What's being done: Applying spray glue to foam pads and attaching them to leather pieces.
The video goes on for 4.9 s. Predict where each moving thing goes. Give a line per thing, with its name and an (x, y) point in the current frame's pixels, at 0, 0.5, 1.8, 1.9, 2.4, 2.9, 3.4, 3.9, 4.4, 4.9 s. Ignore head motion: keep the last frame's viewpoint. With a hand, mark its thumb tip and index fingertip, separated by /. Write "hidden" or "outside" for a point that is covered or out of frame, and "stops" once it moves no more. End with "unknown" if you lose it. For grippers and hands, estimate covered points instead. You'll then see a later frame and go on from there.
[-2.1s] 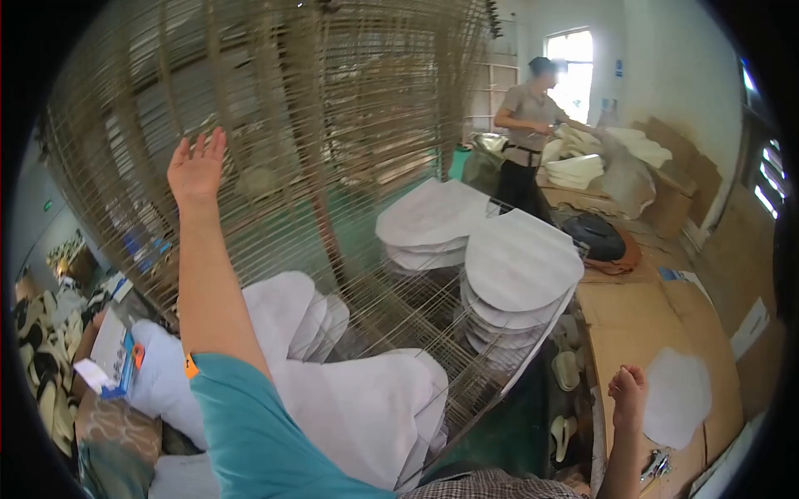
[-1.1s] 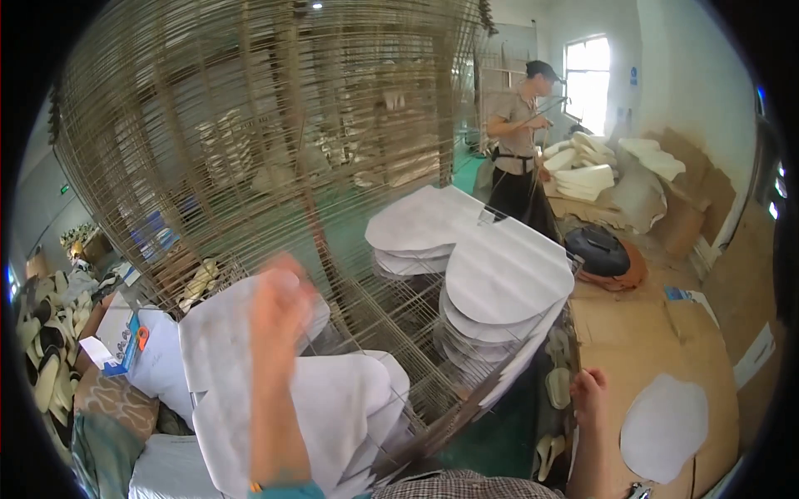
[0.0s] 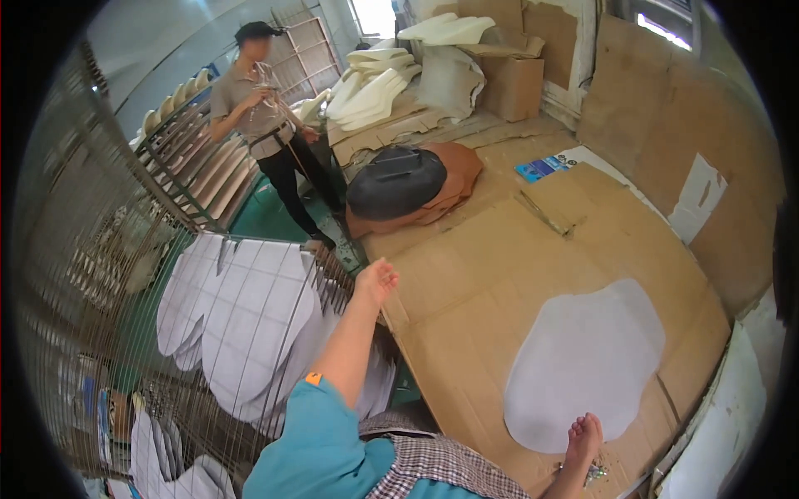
left hand: (384, 258)/(387, 263) (351, 208)/(354, 214) (377, 144)/(380, 150) (369, 148)/(369, 155) (376, 177)/(373, 183) (378, 176)/(374, 180) (396, 178)/(396, 177) (391, 164)/(388, 159) (383, 169)/(384, 163) (392, 163)/(386, 164)
right hand: (590, 417)/(590, 415) (515, 258)/(511, 262) (422, 194)/(430, 204) stops

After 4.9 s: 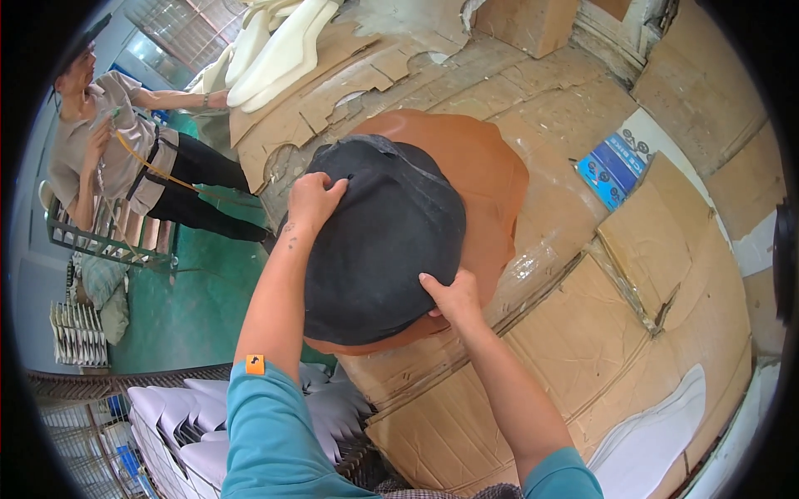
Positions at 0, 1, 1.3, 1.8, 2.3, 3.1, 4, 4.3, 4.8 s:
black leather piece: (378, 242) (378, 241) (382, 243) (364, 235) (365, 242) (358, 241) (358, 238) (361, 235) (362, 244)
left hand: (340, 183)/(329, 185) (318, 130)/(321, 126) (334, 142)/(335, 141) (296, 202)/(281, 193) (309, 241)/(292, 237) (373, 254)/(355, 227) (383, 271)/(357, 242) (381, 271)/(354, 243) (355, 254)/(346, 242)
right hand: (424, 276)/(429, 272) (424, 279)/(428, 277) (423, 275)/(426, 279) (437, 251)/(428, 273) (452, 251)/(441, 268) (389, 237)/(381, 218) (381, 129)/(382, 125) (430, 140)/(433, 121) (450, 281)/(450, 263)

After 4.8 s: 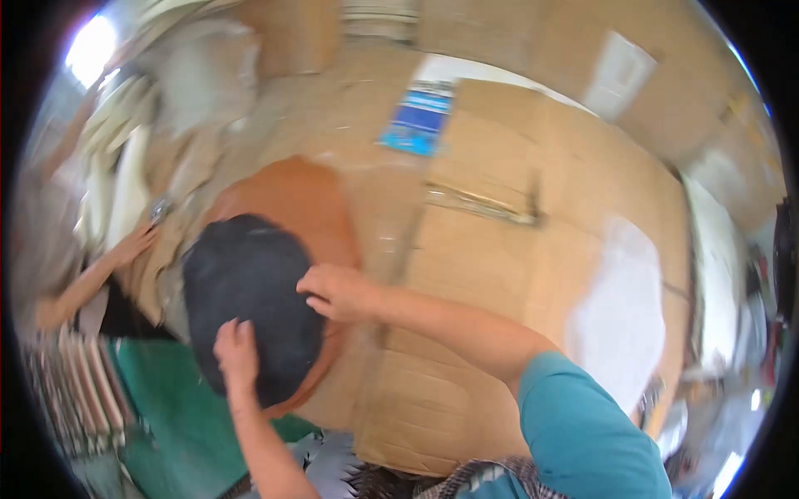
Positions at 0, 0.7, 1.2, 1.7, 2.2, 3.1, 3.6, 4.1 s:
left hand: (246, 327)/(236, 321) (429, 356)/(430, 357) (609, 468)/(608, 465) (631, 482)/(627, 480) (638, 480)/(633, 482) (632, 467)/(628, 473) stops
right hand: (317, 301)/(310, 288) (626, 378)/(627, 372) (635, 385)/(635, 381) (635, 449)/(635, 446) (646, 478)/(648, 479) (644, 467)/(649, 467) (639, 456)/(640, 454) (637, 461)/(637, 458)

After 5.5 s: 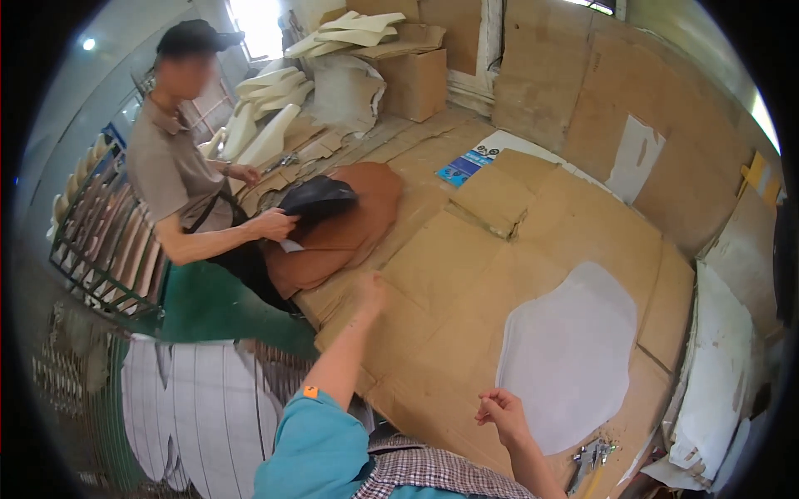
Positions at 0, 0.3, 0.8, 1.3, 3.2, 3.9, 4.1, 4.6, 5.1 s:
brown leather piece with white backing: (343, 231) (331, 219) (325, 205) (456, 270) (556, 353) (588, 356) (578, 337) (563, 323) (563, 323)
brown leather piece with white backing: hidden hidden hidden (443, 278) (443, 278) (443, 278) (443, 278) (443, 278) (426, 282)
left hand: (380, 283)/(378, 276) (354, 253)/(349, 240) (332, 210)/(333, 213) (401, 263)/(415, 253) (377, 197)/(337, 188) (546, 402)/(560, 383) (536, 400)/(547, 378) (547, 393)/(555, 369) (368, 293)/(353, 287)
right hand: (486, 398)/(483, 398) (466, 365)/(463, 367) (448, 345)/(446, 345) (503, 320)/(478, 317) (605, 364)/(617, 344) (637, 310)/(642, 307) (592, 329)/(599, 312) (593, 334)/(598, 315) (558, 315)/(569, 299)

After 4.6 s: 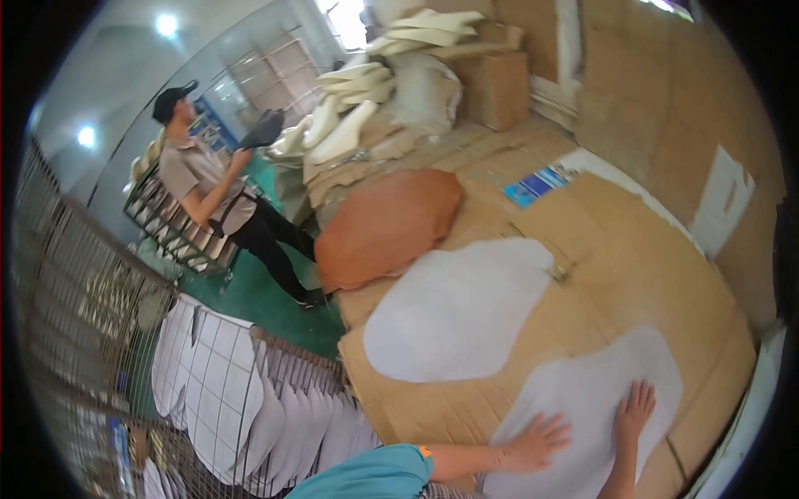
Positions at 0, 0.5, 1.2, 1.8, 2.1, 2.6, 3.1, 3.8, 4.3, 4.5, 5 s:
brown leather piece with white backing: (456, 312) (452, 309) (451, 309) (506, 331) (571, 420) (575, 429) (576, 423) (592, 420) stops
bunch of white-backed brown leather pieces: (387, 227) (387, 227) (387, 227) (387, 227) (387, 227) (387, 227) (387, 227) (387, 227) (365, 228) stops
left hand: (547, 461)/(566, 437) (394, 307)/(382, 299) (385, 313)/(374, 312) (435, 310)/(444, 291) (488, 428)/(498, 403) (526, 464)/(546, 438) (541, 459)/(564, 435) (343, 289)/(338, 290) (326, 280)/(324, 286) (331, 276)/(325, 283) (328, 261)/(320, 262)
right hand: (624, 404)/(637, 384) (591, 375)/(608, 359) (498, 353)/(509, 357) (584, 340)/(586, 332) (617, 464)/(624, 456) (611, 480)/(623, 474) (611, 490)/(628, 484) (515, 420)/(520, 406) (524, 400)/(527, 388) stops

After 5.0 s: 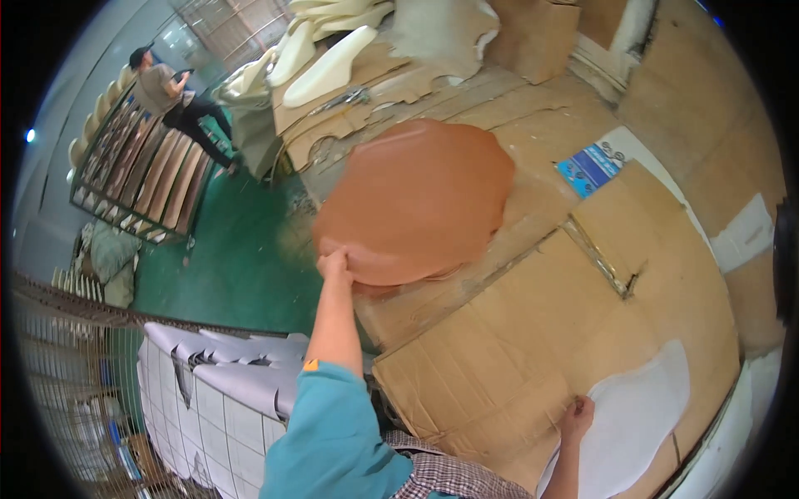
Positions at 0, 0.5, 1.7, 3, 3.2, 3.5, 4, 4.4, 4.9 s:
bunch of white-backed brown leather pieces: (415, 202) (537, 189) (754, 337) (607, 426) (611, 429) (620, 436) (618, 438) (617, 444) (613, 439)
left hand: (357, 245)/(342, 243) (606, 248)/(604, 236) unknown
right hand: (579, 410)/(582, 401) (640, 389)/(627, 378) unknown

